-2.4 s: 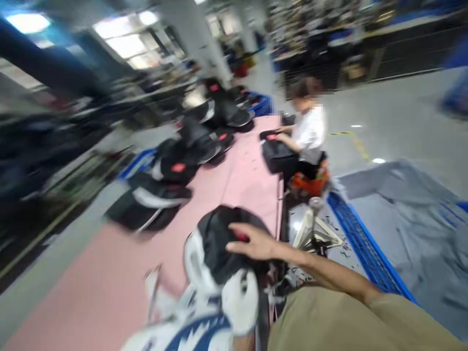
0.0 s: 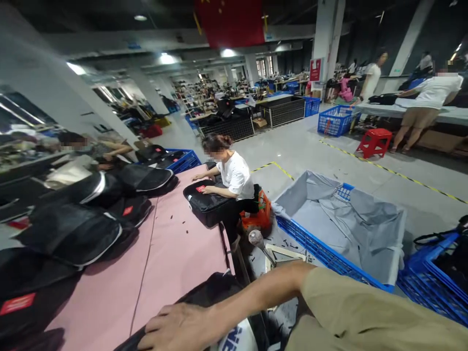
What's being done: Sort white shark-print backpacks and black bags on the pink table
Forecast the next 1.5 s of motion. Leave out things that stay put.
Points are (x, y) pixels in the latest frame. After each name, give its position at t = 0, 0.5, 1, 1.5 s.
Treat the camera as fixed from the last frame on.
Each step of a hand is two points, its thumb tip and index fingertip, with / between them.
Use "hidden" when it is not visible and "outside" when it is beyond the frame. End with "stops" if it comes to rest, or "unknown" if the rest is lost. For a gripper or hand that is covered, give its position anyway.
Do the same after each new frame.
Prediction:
white shark-print backpack with black lining: (208, 320) (195, 315) (260, 304) (263, 265)
right hand: outside (198, 318)/(182, 309) (264, 271)/(260, 269) (269, 234)/(275, 238)

